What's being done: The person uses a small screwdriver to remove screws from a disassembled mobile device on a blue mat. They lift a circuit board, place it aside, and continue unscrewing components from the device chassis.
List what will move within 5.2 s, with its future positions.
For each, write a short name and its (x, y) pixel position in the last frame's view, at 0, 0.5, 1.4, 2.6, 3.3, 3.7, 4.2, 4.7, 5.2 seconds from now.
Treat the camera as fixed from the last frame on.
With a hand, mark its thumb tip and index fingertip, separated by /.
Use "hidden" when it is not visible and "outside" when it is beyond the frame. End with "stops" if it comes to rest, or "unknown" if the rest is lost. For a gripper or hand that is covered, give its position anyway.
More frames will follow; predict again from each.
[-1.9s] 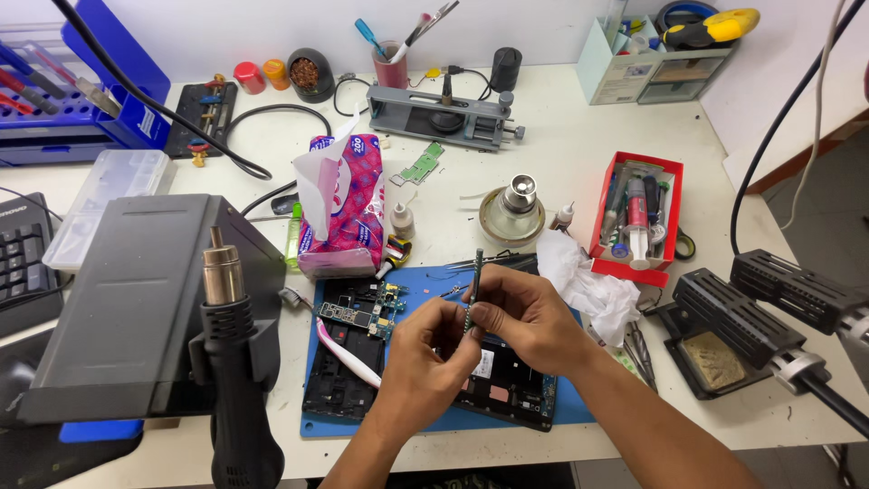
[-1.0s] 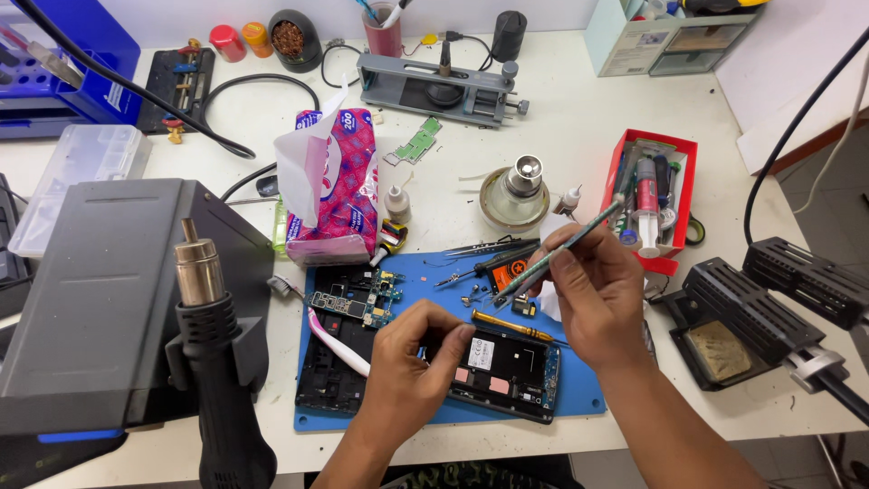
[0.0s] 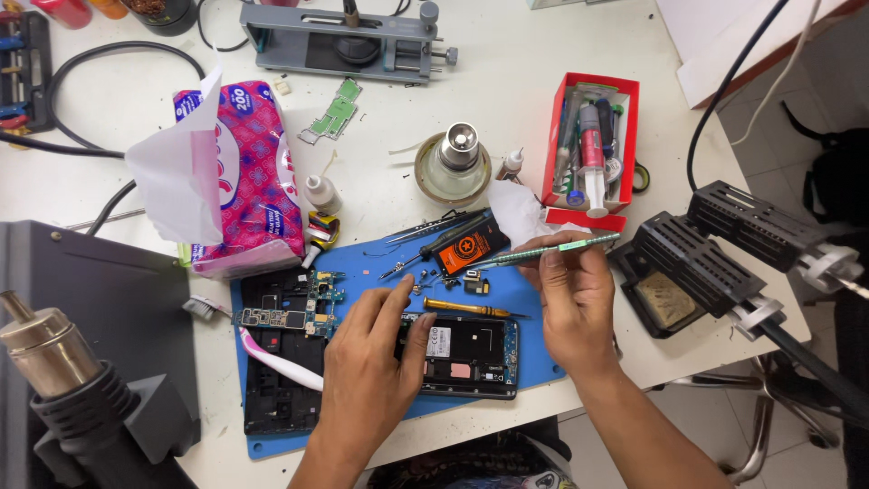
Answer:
green metal tweezers: (543, 251) (547, 275) (539, 297) (540, 313) (541, 289) (536, 292) (524, 287) (540, 287) (553, 277)
blue phone circuit board: (296, 315) (296, 315) (296, 315) (296, 315) (296, 315) (296, 315) (304, 308) (313, 310) (304, 325)
left hand: (427, 317)/(412, 280) (448, 328)/(438, 288) (429, 328)/(421, 290) (432, 330)/(424, 294) (429, 329)/(422, 293) (422, 329)/(412, 296) (357, 316)/(302, 299) (347, 317)/(311, 308) (286, 347)/(313, 308)
right hand: (547, 255)/(542, 245) (544, 277)/(552, 270) (516, 305)/(522, 289) (514, 317)/(516, 303) (528, 290)/(528, 286) (525, 293)/(525, 287) (514, 286)/(513, 282) (534, 288)/(531, 282) (556, 276)/(552, 271)

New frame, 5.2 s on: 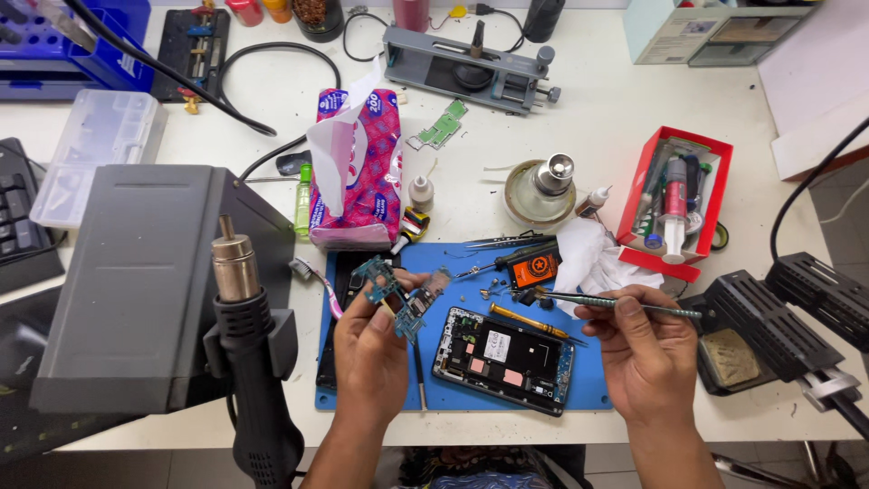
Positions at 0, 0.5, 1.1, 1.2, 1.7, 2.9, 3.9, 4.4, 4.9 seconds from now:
green metal tweezers: (621, 304) (604, 300) (601, 306) (600, 306) (603, 307) (627, 305) (621, 302) (603, 307) (583, 301)
blue phone circuit board: (401, 296) (449, 304) (458, 296) (464, 294) (471, 288) (450, 285) (463, 297) (473, 291) (490, 302)
left hand: (386, 310)/(406, 285) (407, 288)/(437, 295) (440, 307)/(455, 289) (447, 310)/(454, 290) (455, 313)/(449, 292) (483, 311)/(466, 280) (488, 330)/(454, 270) (472, 327)/(476, 258) (476, 328)/(488, 300)
right hand: (624, 304)/(621, 299) (611, 298)/(603, 294) (605, 303)/(599, 298) (604, 303)/(598, 298) (610, 305)/(601, 300) (636, 302)/(630, 297) (625, 298)/(621, 298) (610, 305)/(605, 299) (593, 294)/(586, 291)

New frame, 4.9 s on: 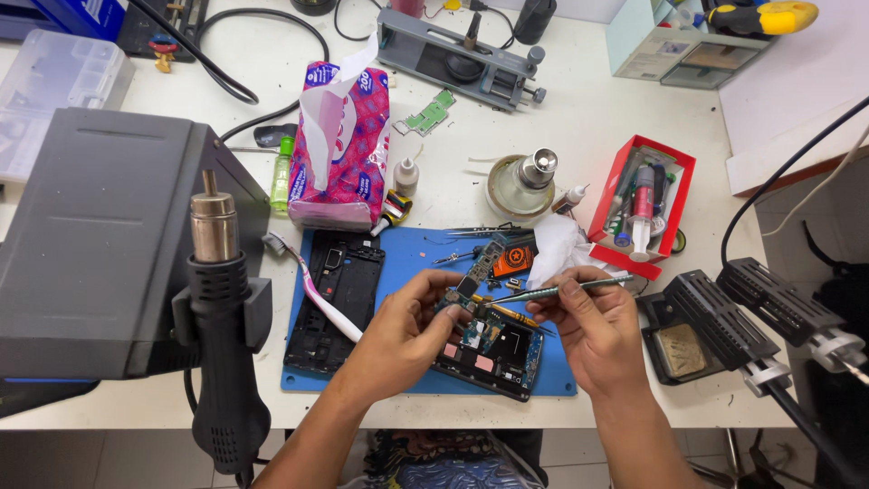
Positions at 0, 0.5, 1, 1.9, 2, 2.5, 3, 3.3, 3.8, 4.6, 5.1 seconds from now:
green metal tweezers: (557, 291) (545, 290) (541, 287) (531, 285) (530, 284) (528, 277) (577, 290) (551, 306) (561, 294) (513, 280) (521, 271)
blue phone circuit board: (470, 285) (485, 297) (484, 304) (475, 313) (474, 313) (476, 305) (470, 287) (462, 284) (447, 269) (451, 264) (458, 252)
left hand: (454, 310)/(467, 285) (450, 306)/(471, 286) (448, 306)/(473, 288) (443, 305)/(472, 294) (444, 305)/(472, 293) (451, 307)/(471, 290) (442, 295)/(457, 277) (437, 287)/(449, 270) (429, 279)/(432, 261) (435, 282)/(438, 266) (422, 280)/(420, 262)
right hand: (566, 284)/(559, 282) (550, 281)/(543, 282) (540, 284)/(535, 286) (526, 283)/(524, 282) (526, 281)/(523, 282) (520, 276)/(516, 277) (577, 275)/(564, 281) (553, 290)/(541, 301) (569, 286)/(554, 287) (472, 293)/(479, 275) (483, 276)/(485, 269)

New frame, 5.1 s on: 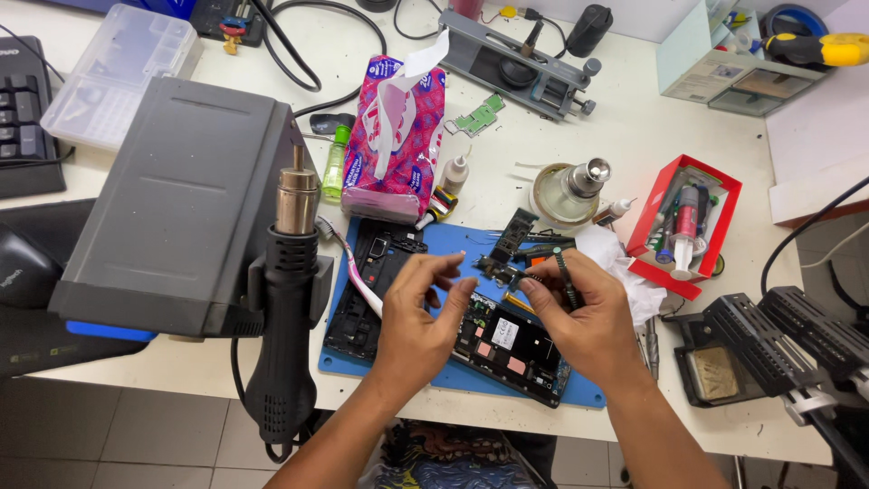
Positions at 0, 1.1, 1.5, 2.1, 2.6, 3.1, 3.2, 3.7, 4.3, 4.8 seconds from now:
green metal tweezers: (566, 278) (491, 276) (613, 280) (575, 320) (567, 314) (566, 315) (564, 315) (565, 323) (555, 320) (555, 317)
blue phone circuit board: (505, 254) (391, 263) stops
left hand: (471, 277)/(468, 260) (479, 343)/(480, 330) (480, 311)/(480, 295) (478, 306)/(479, 286) stops
right hand: (528, 280)/(530, 273) (471, 270)/(463, 252) (606, 272)/(569, 273) (548, 315)/(549, 298) (543, 308)/(542, 297) (541, 311)/(540, 298) (539, 312)/(539, 296) (542, 316)/(541, 306) (535, 315)/(534, 302) (535, 312)/(535, 301)

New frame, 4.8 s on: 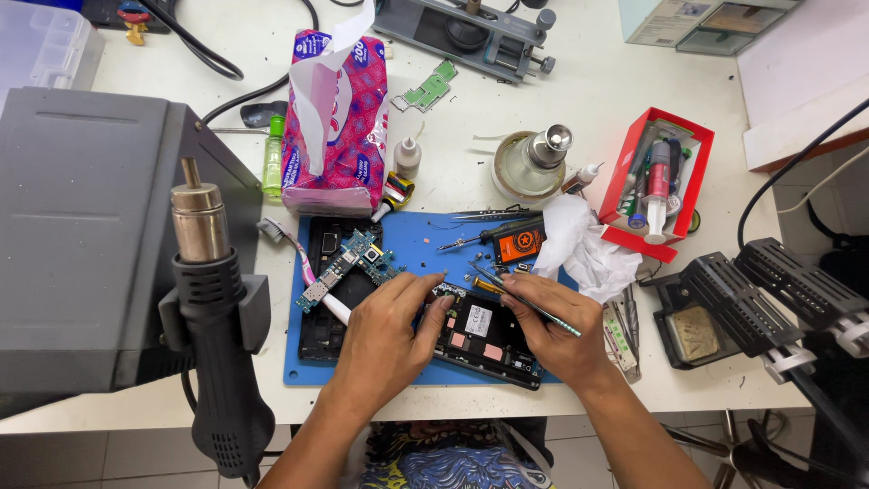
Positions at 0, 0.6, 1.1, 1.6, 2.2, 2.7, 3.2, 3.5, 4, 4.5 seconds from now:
green metal tweezers: (527, 300) (563, 293) (505, 361) (507, 367) (523, 372) (510, 310) (516, 304) (509, 310) (503, 302) (494, 300)
left hand: (447, 300)/(445, 277) (438, 293)/(438, 268) (439, 289)/(450, 308) (450, 298)/(454, 313) (444, 290)/(446, 309) (446, 281)/(449, 294) (450, 282)/(453, 294) (452, 282)/(456, 297) (441, 279)/(449, 284) (431, 299)/(439, 283)
right hand: (506, 297)/(505, 286) (543, 294)/(541, 280) (503, 365)/(489, 356) (500, 369)/(487, 360) (502, 370)/(504, 353) (501, 302)/(488, 294) (501, 298)/(490, 293) (484, 299)/(475, 296) (483, 296)/(475, 294) (473, 294)/(473, 292)

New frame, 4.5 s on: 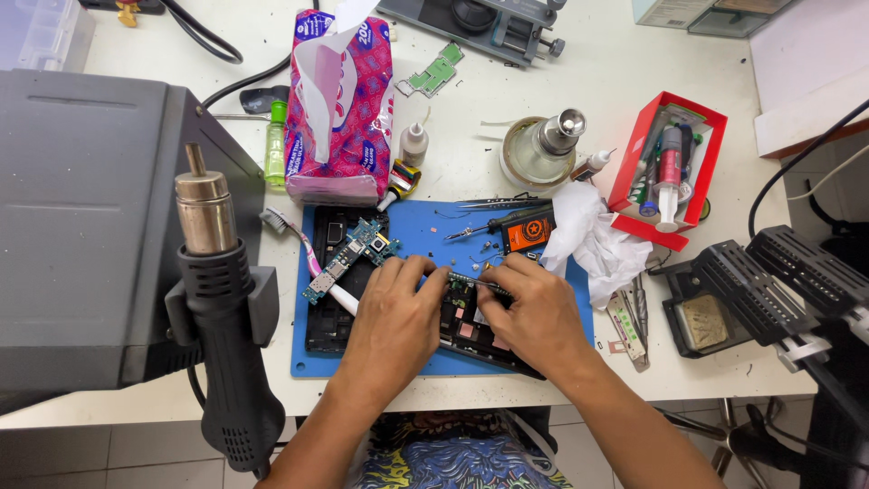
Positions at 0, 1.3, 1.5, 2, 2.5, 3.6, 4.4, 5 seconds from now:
green metal tweezers: (502, 291) (510, 297) (499, 303) (500, 311) (487, 318) (482, 324) (481, 320) (587, 258)
right hand: (481, 285)/(481, 282) (498, 292)/(483, 282) (499, 300)/(480, 288) (499, 301)/(484, 291) (495, 310)/(473, 290) (491, 317)/(471, 291) (489, 313)/(466, 286) (560, 262)/(532, 254)

